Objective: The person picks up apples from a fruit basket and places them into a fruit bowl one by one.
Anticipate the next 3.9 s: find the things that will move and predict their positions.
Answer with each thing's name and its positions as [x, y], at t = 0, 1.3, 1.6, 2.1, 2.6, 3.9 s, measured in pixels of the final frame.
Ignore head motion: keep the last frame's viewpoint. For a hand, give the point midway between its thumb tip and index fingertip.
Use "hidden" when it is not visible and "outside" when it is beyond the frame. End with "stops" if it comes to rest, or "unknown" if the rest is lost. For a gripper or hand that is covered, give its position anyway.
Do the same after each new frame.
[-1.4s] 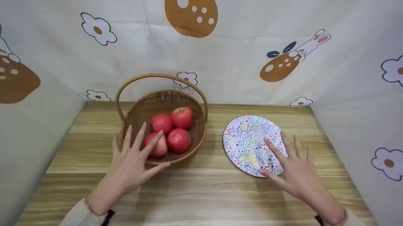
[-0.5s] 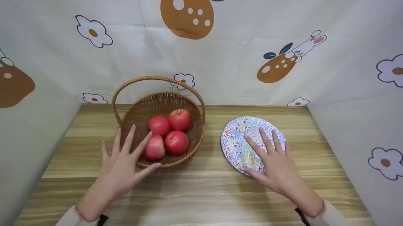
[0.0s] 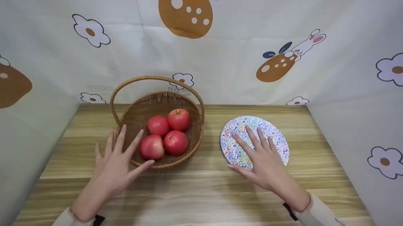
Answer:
left hand: [146, 147] [124, 136] [122, 134] [120, 133] stops
right hand: [229, 151] [210, 147] [205, 145] [201, 142] [196, 141] [183, 133]

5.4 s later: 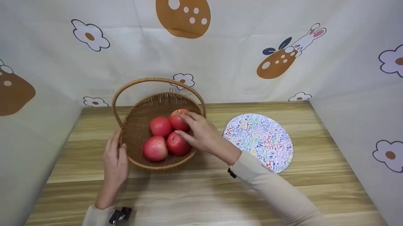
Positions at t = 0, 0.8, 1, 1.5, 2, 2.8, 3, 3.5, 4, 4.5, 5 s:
right hand: [175, 124] [176, 117] [176, 117] [176, 115] [175, 116] [173, 118] [173, 117] [172, 115] [170, 115] [169, 119] [170, 121]

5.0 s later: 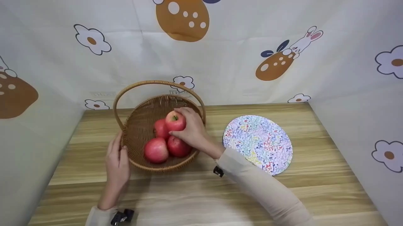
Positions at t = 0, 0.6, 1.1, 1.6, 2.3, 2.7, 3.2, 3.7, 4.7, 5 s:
red apple with yellowish top: [176, 122] [176, 124] [177, 126] [180, 129] [185, 134] [189, 136] [191, 138] [196, 139] [207, 138] [209, 137]
right hand: [170, 123] [170, 125] [171, 127] [173, 130] [178, 136] [181, 138] [184, 139] [189, 140] [201, 139] [204, 139]

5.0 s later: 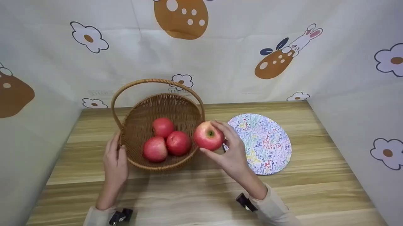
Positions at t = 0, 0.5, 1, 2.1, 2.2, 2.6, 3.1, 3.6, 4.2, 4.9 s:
red apple with yellowish top: [208, 136] [214, 134] [221, 130] [229, 125] [229, 125] [233, 124] [238, 121] [243, 120] stops
right hand: [203, 137] [208, 135] [215, 131] [224, 126] [225, 125] [228, 124] [233, 122] [238, 120] [242, 120] [240, 123]

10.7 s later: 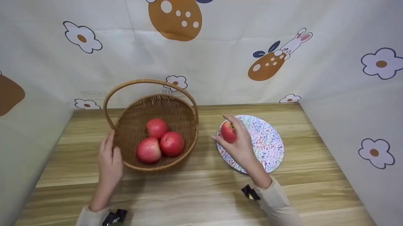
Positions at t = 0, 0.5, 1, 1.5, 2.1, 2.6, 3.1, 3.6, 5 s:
right hand: [216, 128] [204, 132] [190, 132] [180, 131] [174, 130] [170, 130] [164, 132] [162, 131] [163, 145]

